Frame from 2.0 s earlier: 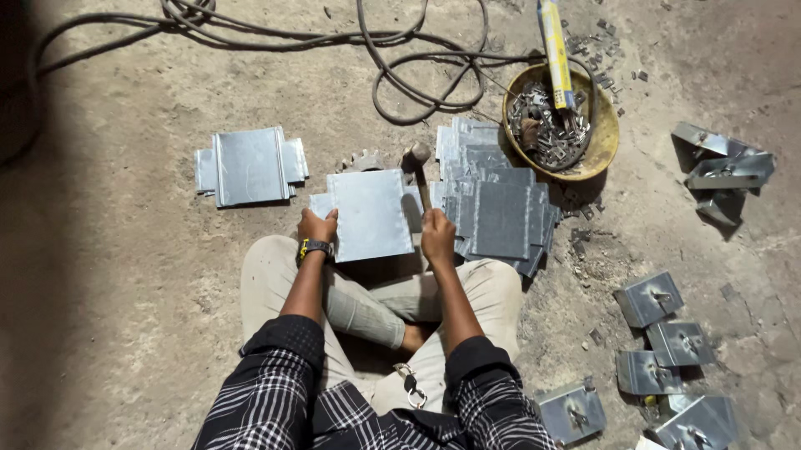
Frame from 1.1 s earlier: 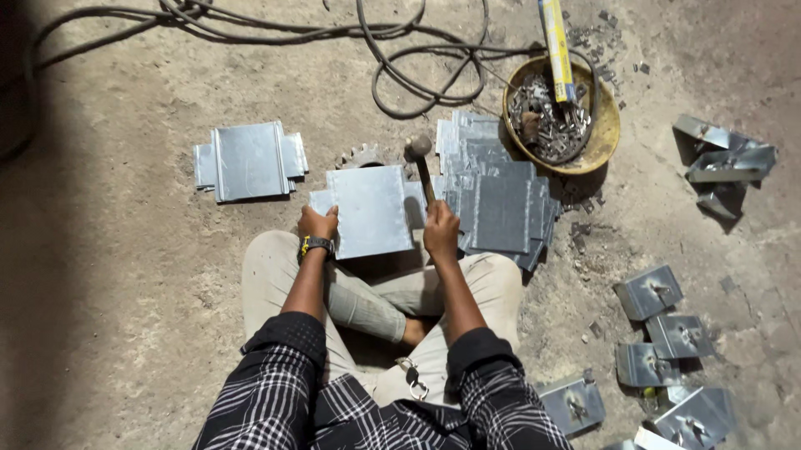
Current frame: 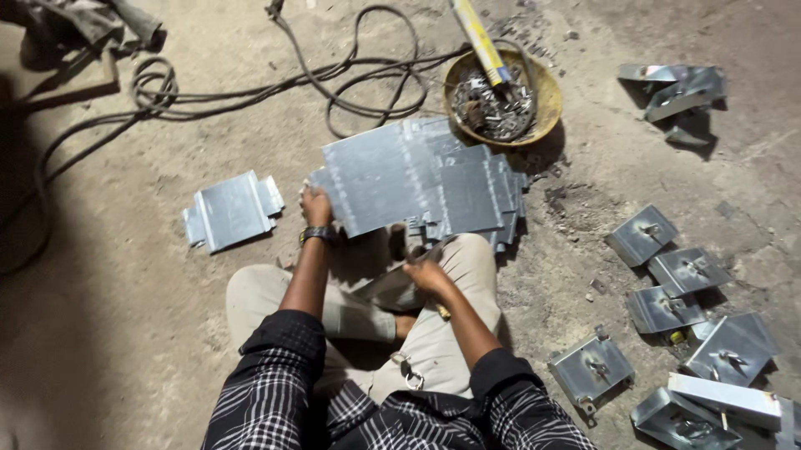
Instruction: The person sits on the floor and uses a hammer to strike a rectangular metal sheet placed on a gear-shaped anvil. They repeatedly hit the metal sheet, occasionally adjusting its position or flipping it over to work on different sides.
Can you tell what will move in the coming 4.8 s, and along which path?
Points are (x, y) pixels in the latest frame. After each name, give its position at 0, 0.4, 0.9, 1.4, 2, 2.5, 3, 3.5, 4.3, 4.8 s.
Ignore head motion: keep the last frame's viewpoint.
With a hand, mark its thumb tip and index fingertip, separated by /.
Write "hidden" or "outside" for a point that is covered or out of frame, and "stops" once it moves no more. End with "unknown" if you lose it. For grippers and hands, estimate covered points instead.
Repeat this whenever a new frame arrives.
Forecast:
wooden-handled hammer: (411, 264) (412, 269) (419, 280) (416, 272) (416, 271) (419, 264) (424, 240) (524, 103) (454, 74) (373, 160)
tabbed galvanized metal sheet: (374, 177) (461, 188) stops
tabbed galvanized metal sheet: (233, 211) (233, 211) (233, 211) (226, 198) (305, 191) (339, 214) (341, 215) (343, 219) (337, 214) (334, 214)
left hand: (322, 185)/(316, 182) (333, 190)/(326, 193) (257, 224)/(267, 227) (247, 217)/(263, 225) (332, 216)/(340, 214) (383, 247)/(384, 261) (322, 217)/(294, 216) (327, 225)/(299, 230) (322, 222)/(297, 229) (320, 221)/(295, 229)
right hand: (404, 264)/(415, 269) (398, 273)/(417, 285) (409, 283)/(428, 299) (407, 280)/(425, 296) (407, 277)/(426, 293) (409, 270)/(427, 289) (424, 254)/(431, 268) (465, 146)/(454, 139) (418, 138)/(412, 143) (387, 183)/(389, 201)

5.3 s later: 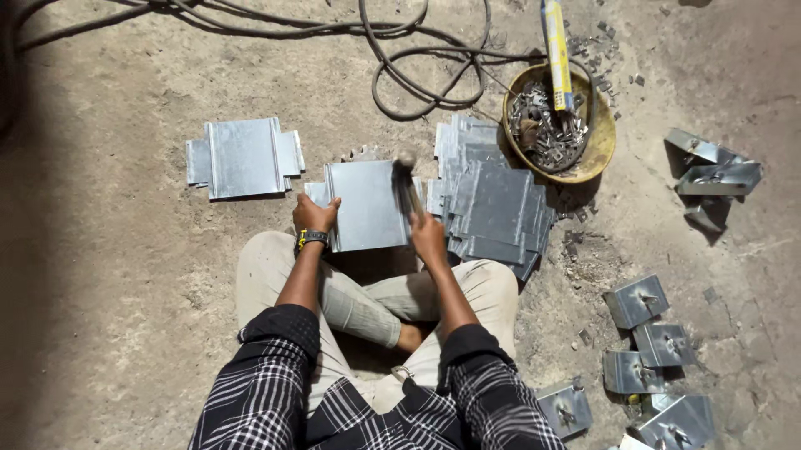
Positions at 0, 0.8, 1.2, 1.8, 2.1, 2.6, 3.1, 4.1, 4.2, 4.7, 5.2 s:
wooden-handled hammer: (412, 195) (436, 176) (479, 190) (556, 207) (433, 176) (418, 194) (567, 230) (463, 163) (530, 180) (435, 184) (422, 200)
tabbed galvanized metal sheet: (369, 205) (368, 204) (370, 198) (368, 192) (369, 188) (365, 183) (365, 178) (361, 169) (361, 170) (362, 166) (358, 161)
left hand: (340, 201)/(310, 201) (340, 198)/(310, 198) (342, 193)/(312, 195) (341, 185)/(311, 186) (340, 179)/(310, 181) (338, 178)/(308, 181) (338, 172)/(307, 174) (334, 165)/(303, 168) (335, 165)/(305, 168) (332, 159)/(302, 162) (331, 155)/(301, 159)
right hand: (424, 200)/(421, 206) (437, 207)/(433, 224) (445, 209)/(445, 211) (490, 213)/(477, 204) (433, 208)/(429, 220) (433, 219)/(427, 215) (493, 227)/(485, 213) (454, 207)/(447, 223) (493, 222)/(479, 227) (435, 220)/(434, 224) (425, 218)/(425, 228)

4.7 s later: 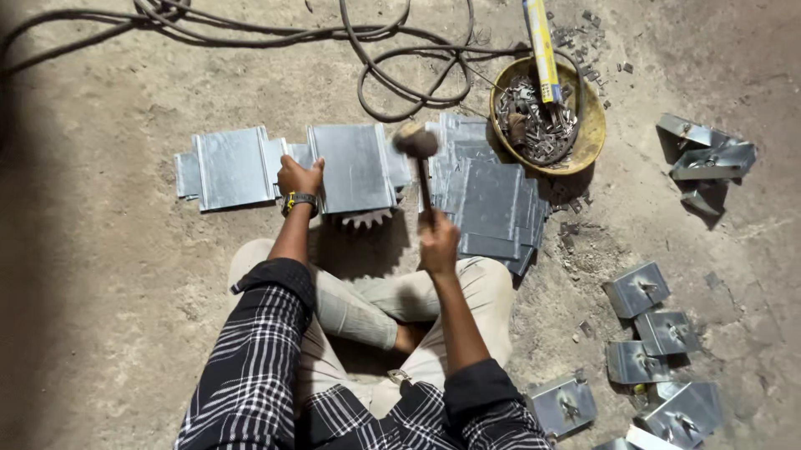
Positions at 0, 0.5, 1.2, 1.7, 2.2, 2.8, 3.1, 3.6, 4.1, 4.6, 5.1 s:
wooden-handled hammer: (423, 180) (412, 198) (418, 197) (407, 212) (409, 219) (418, 201) (419, 204) (406, 221) (426, 202) (412, 202) (415, 200)
right hand: (425, 215)/(424, 220) (416, 216)/(416, 226) (425, 224)/(421, 237) (424, 226)/(425, 229) (425, 232)/(422, 244) (424, 226)/(422, 236) (424, 229)/(421, 232) (420, 241)/(421, 245) (431, 232)/(427, 243) (422, 229)/(419, 238) (423, 227)/(419, 235)

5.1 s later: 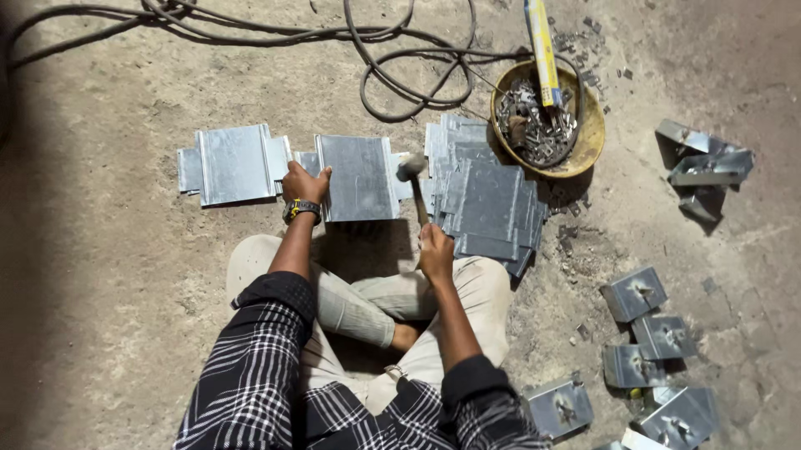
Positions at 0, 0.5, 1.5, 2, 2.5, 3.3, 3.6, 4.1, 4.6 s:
wooden-handled hammer: (418, 198) (414, 199) (416, 190) (425, 190) (420, 196) (413, 197) (439, 188) (432, 185) (428, 198)
tabbed galvanized metal sheet: (357, 177) (359, 183) (367, 219) (367, 212) (370, 213) (365, 207) (360, 195) (361, 187) (362, 188)
left hand: (329, 168)/(298, 170) (331, 170)/(299, 170) (336, 206)/(304, 207) (338, 202)/(308, 204) (339, 200)/(309, 202) (337, 198)/(307, 200) (333, 185)/(303, 188) (332, 177)/(303, 181) (334, 176)/(303, 178)
right hand: (426, 225)/(422, 232) (423, 223)/(421, 234) (419, 217)/(422, 198) (426, 221)/(431, 202) (427, 225)/(429, 205) (423, 224)/(425, 209) (439, 228)/(443, 215) (433, 227)/(436, 216) (431, 231)/(433, 221)

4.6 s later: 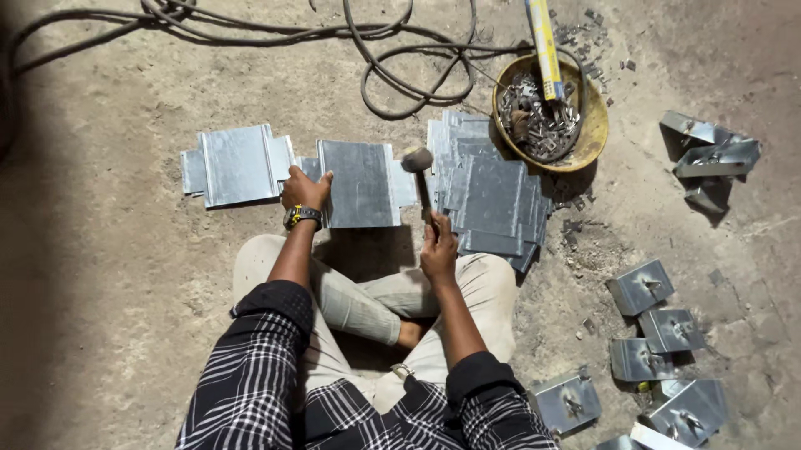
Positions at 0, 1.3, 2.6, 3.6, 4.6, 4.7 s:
tabbed galvanized metal sheet: (358, 184) (350, 173) (344, 181) (340, 167) (339, 162) (338, 161)
left hand: (329, 172)/(298, 176) (322, 164)/(292, 168) (316, 165)/(281, 167) (314, 157)/(280, 158) (311, 149)/(277, 149) (311, 150)/(277, 150)

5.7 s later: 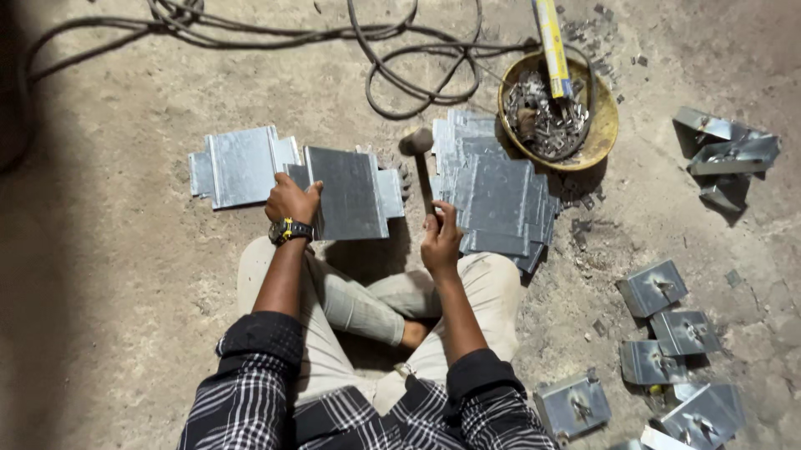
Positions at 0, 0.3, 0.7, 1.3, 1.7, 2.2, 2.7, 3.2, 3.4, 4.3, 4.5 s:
wooden-handled hammer: (423, 179) (411, 200) (420, 205) (459, 202) (454, 199) (591, 148) (424, 189) (714, 190) (416, 206) (423, 190) (495, 134)
tabbed galvanized metal sheet: (345, 193) (345, 192) (348, 191) (383, 183) (373, 194) (375, 213) (370, 221) (373, 218) (374, 219) (372, 212) (373, 209)
left hand: (319, 184)/(285, 186) (320, 183)/(286, 183) (314, 183)/(285, 187) (396, 224)/(380, 209) (339, 205)/(318, 200) (338, 221)/(315, 215) (338, 223)/(319, 225) (338, 222)/(318, 222) (338, 221)/(319, 221) stops
right hand: (431, 218)/(434, 206) (427, 228)/(428, 217) (430, 229)/(433, 220) (461, 231)/(468, 224) (457, 229)/(467, 220) (529, 190)/(544, 174) (429, 210)/(431, 215) (564, 184)/(555, 170) (432, 212)/(435, 218) (425, 208)/(426, 223) (487, 183)/(472, 203)

